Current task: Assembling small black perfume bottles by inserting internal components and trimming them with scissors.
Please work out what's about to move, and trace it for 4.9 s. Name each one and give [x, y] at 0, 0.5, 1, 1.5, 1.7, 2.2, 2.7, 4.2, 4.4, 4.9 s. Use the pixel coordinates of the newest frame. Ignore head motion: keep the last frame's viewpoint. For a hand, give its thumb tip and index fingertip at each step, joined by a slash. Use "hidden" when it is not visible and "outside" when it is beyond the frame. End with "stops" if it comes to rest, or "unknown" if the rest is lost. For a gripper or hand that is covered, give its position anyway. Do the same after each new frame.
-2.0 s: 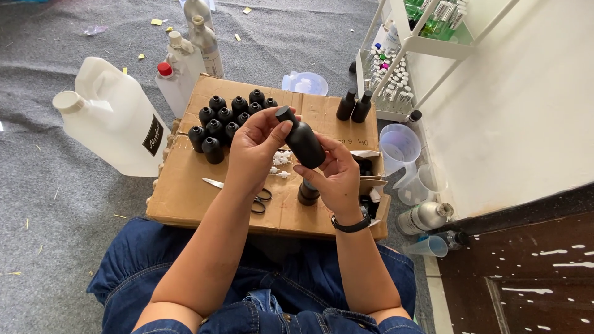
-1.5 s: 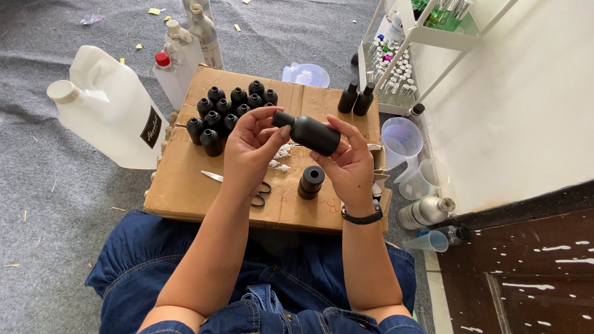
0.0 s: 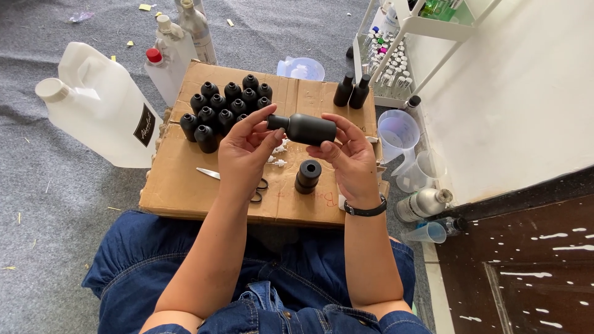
left hand: [283, 134]/[269, 106] [284, 136]/[269, 112] [284, 137]/[270, 114] [284, 138]/[270, 114] [285, 140]/[272, 116] stops
right hand: [325, 143]/[328, 116] [329, 139]/[331, 112] [324, 145]/[330, 114] [327, 143]/[331, 116] [327, 143]/[330, 119] [321, 150]/[328, 118] [320, 149]/[327, 121] [320, 150]/[325, 123] [317, 152]/[323, 124] [323, 149]/[326, 127]

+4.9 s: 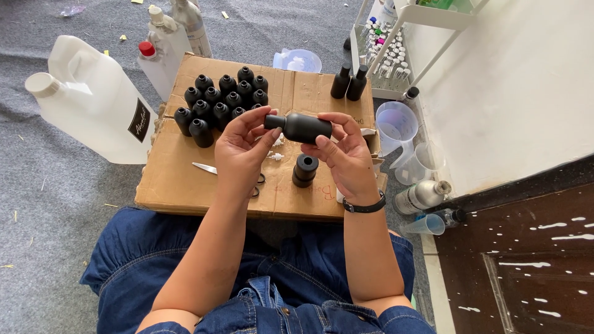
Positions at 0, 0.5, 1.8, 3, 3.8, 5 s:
small black capped perfume bottle: [302, 128] [301, 129] [300, 130] [295, 131] [296, 132] [287, 143]
left hand: [282, 132]/[267, 108] [282, 133]/[265, 106] [281, 133]/[267, 109] [275, 130]/[259, 104] [277, 131]/[263, 108] [264, 129]/[254, 117]
right hand: [321, 138]/[324, 116] [319, 137]/[324, 106] [323, 135]/[321, 114] [318, 141]/[314, 121] [311, 148]/[313, 117] [288, 176]/[300, 141]

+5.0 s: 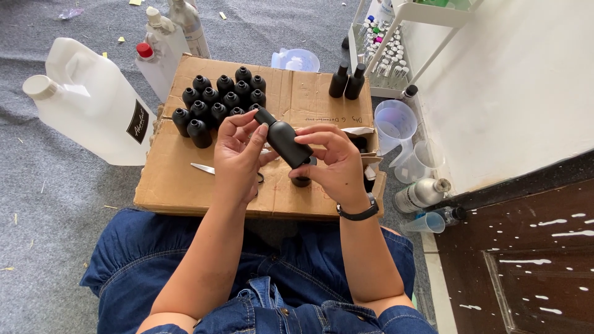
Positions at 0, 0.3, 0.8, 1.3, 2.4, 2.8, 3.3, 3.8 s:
small black capped perfume bottle: [285, 140] [280, 139] [278, 148] [279, 159] [277, 157] [284, 155] [284, 153] [293, 150]
left hand: [262, 126]/[252, 114] [277, 136]/[260, 107] [275, 137]/[273, 108] [281, 145]/[280, 120] [280, 146]/[277, 139] [281, 146]/[285, 139] [273, 140]/[282, 144] [291, 160]/[293, 147]
right hand: [286, 173]/[298, 138] [274, 172]/[283, 145] [261, 176]/[293, 110] [265, 186]/[288, 118] [263, 186]/[289, 116] [267, 185]/[295, 113] [267, 181]/[298, 112] [275, 176]/[304, 110]

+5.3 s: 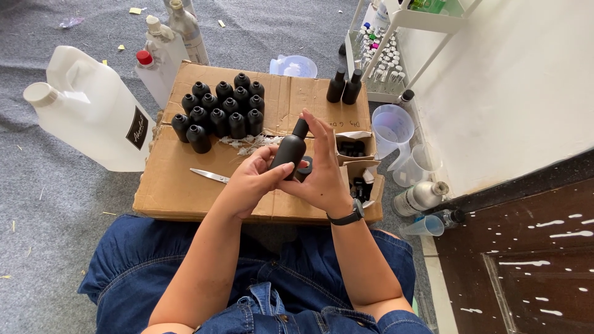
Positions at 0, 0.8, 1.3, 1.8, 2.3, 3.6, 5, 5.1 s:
small black capped perfume bottle: [290, 152] [289, 149] [292, 149] [289, 151] [291, 148] [286, 157] [290, 175] [291, 177]
left hand: [286, 164]/[290, 150] [293, 174]/[290, 148] [281, 157]/[290, 149] [281, 163]/[282, 148] [285, 162]/[288, 144] [281, 169]/[281, 154] [285, 172]/[291, 175] [284, 171]/[291, 181]
right hand: [272, 177]/[304, 112] [276, 175]/[304, 112] [273, 176]/[310, 110] [272, 177]/[306, 111] [273, 174]/[310, 111] [309, 143]/[310, 135] [299, 151]/[311, 170] [301, 150]/[311, 171]

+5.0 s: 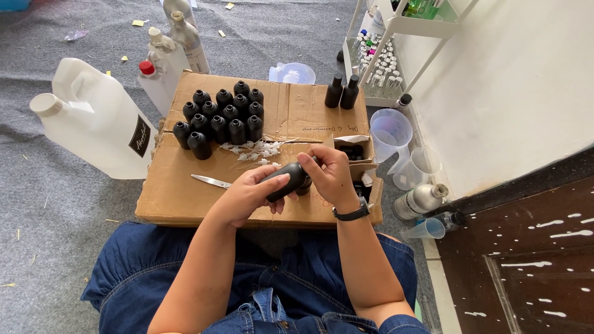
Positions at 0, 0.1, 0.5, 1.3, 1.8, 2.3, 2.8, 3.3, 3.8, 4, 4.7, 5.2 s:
small black capped perfume bottle: [289, 179] [290, 180] [289, 176] [289, 177] [285, 178] [286, 176] [290, 178] [291, 179] [292, 178] [292, 178] [289, 174] [282, 163]
left hand: [284, 176]/[290, 178] [283, 175]/[290, 184] [288, 183]/[290, 178] [281, 172]/[291, 171] [285, 181]/[289, 174] [290, 188]/[291, 175] [285, 173]/[291, 177] [283, 173]/[290, 175] [284, 175]/[289, 178] [284, 175]/[291, 178] [282, 170]/[291, 178] [268, 155]/[285, 168]
right hand: [297, 155]/[310, 173] [299, 154]/[310, 174] [301, 148]/[309, 171] [298, 151]/[306, 171] [297, 149]/[307, 174] [298, 147]/[308, 173] [299, 147]/[310, 174] [300, 146]/[312, 173] [303, 144]/[315, 172] [304, 145]/[315, 173] [303, 141]/[300, 166] [290, 151]/[294, 129]

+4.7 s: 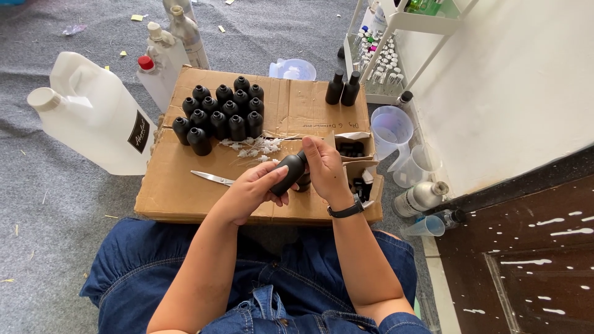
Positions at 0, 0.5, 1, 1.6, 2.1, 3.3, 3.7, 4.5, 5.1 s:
small black capped perfume bottle: [290, 171] [283, 159] [279, 156] [271, 160] stops
left hand: [283, 166]/[292, 174] [268, 152]/[285, 165] [265, 151]/[286, 159] [273, 171]/[270, 158] [257, 168]/[268, 158] [258, 174]/[264, 161] [266, 182]/[266, 163] [257, 176]/[258, 162] [257, 176]/[257, 156]
right hand: [304, 137]/[301, 163] [291, 147]/[295, 125] [264, 184]/[293, 118] [270, 185]/[277, 122] [260, 188]/[274, 122] [256, 191]/[280, 122] [259, 186]/[284, 121] [258, 186]/[285, 125] [259, 187]/[291, 124]

